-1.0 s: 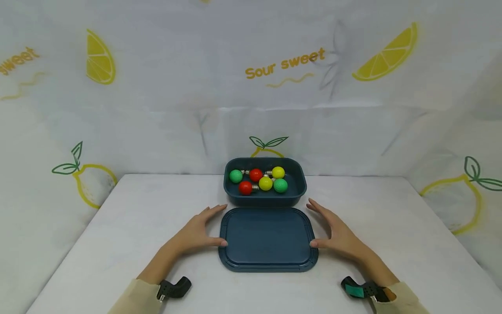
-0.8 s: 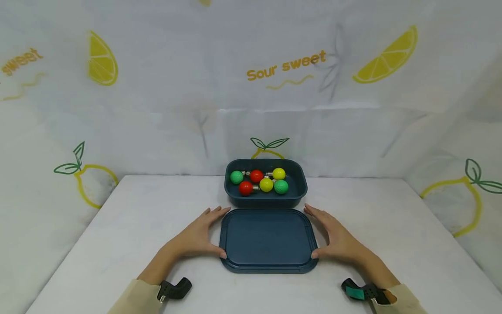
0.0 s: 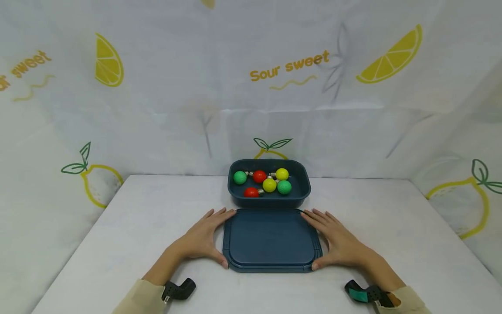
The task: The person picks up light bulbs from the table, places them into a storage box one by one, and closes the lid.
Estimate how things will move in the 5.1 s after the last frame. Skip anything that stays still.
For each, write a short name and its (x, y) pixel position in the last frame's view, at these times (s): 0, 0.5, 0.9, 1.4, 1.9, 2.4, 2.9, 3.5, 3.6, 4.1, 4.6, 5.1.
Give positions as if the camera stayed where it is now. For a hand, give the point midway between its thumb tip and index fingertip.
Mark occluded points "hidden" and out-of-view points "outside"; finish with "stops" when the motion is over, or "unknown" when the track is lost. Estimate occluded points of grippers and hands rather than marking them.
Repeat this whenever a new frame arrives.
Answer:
dark blue storage box lid: (272, 241) (272, 240) (273, 228) (273, 227) (273, 216) (274, 173) (276, 164) (277, 154) (276, 151) (266, 149) (270, 161) (271, 175)
left hand: (238, 238) (237, 238) (232, 222) (224, 215) (218, 200) (213, 164) (217, 155) (216, 148) (215, 148) (230, 154) (240, 158) (248, 171)
right hand: (311, 242) (316, 240) (319, 225) (326, 221) (333, 210) (341, 167) (344, 154) (343, 147) (343, 147) (319, 153) (308, 160) (303, 169)

